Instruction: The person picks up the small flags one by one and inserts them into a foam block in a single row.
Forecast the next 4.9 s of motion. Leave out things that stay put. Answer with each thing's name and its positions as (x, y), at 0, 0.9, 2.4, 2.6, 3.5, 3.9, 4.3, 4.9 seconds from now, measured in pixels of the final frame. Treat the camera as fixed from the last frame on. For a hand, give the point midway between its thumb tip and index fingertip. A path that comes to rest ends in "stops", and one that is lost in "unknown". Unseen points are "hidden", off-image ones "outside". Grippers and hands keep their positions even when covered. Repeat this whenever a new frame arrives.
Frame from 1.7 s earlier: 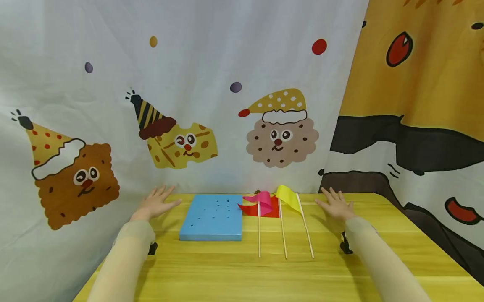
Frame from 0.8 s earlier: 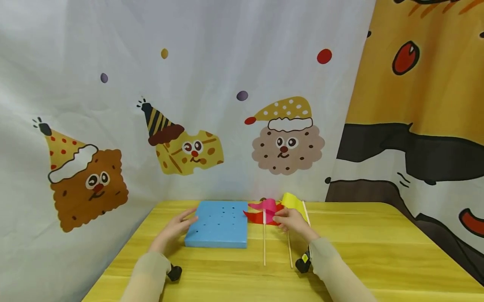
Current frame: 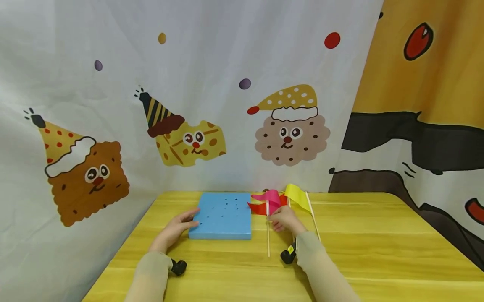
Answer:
pink flag on a stick: (268, 210) (270, 208) (252, 185) (244, 173) (216, 160) (214, 160) stops
right hand: (270, 221) (275, 224) (253, 194) (245, 184) (217, 175) (213, 175) stops

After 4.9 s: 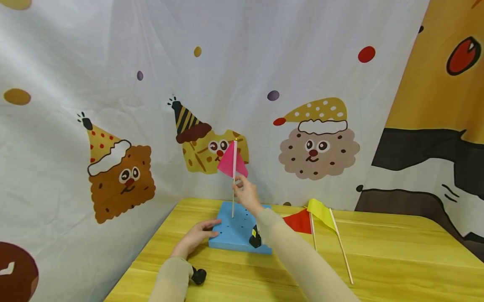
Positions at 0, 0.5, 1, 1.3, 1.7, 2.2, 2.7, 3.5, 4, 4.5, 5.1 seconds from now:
red flag on a stick: (306, 224) (306, 224) (306, 224) (306, 224) (306, 224) (306, 224) (306, 224) (318, 226) stops
right hand: (233, 183) (234, 186) (234, 190) (238, 192) (274, 206) (313, 217) (318, 228) (319, 242) (320, 241) (320, 237) (315, 231)

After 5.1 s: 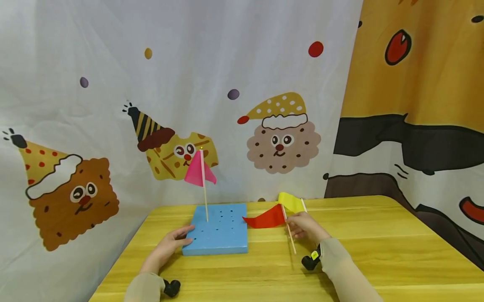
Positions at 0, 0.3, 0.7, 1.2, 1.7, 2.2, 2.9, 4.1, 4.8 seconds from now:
red flag on a stick: (281, 220) (281, 216) (277, 208) (271, 191) (260, 181) (245, 172) (227, 170) (218, 171) (217, 171)
right hand: (287, 224) (285, 218) (281, 210) (275, 194) (264, 184) (249, 178) (231, 177) (219, 179) (217, 179)

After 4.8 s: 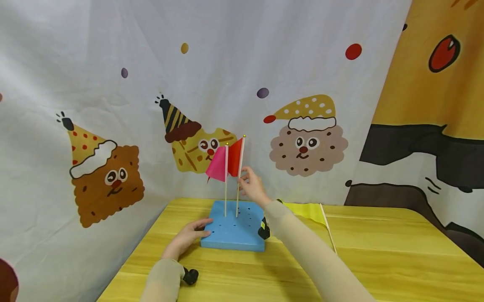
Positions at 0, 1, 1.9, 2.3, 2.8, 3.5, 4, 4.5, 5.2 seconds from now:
yellow flag on a stick: (321, 217) (321, 217) (321, 217) (321, 217) (321, 217) (342, 220) (342, 218) (341, 215) (341, 213)
right hand: (239, 176) (239, 181) (275, 198) (319, 206) (336, 228) (340, 243) (339, 242) (336, 232) (335, 224)

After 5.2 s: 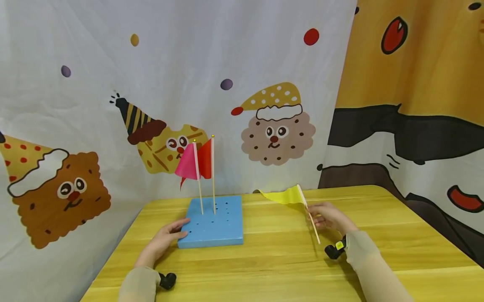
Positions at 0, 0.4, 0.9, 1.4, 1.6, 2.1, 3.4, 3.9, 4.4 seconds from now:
yellow flag on a stick: (302, 201) (299, 194) (292, 179) (271, 175) (259, 176) (240, 165) (227, 162) (225, 166) (224, 166)
right hand: (309, 209) (306, 201) (298, 187) (277, 185) (264, 186) (244, 179) (228, 177) (227, 182) (228, 185)

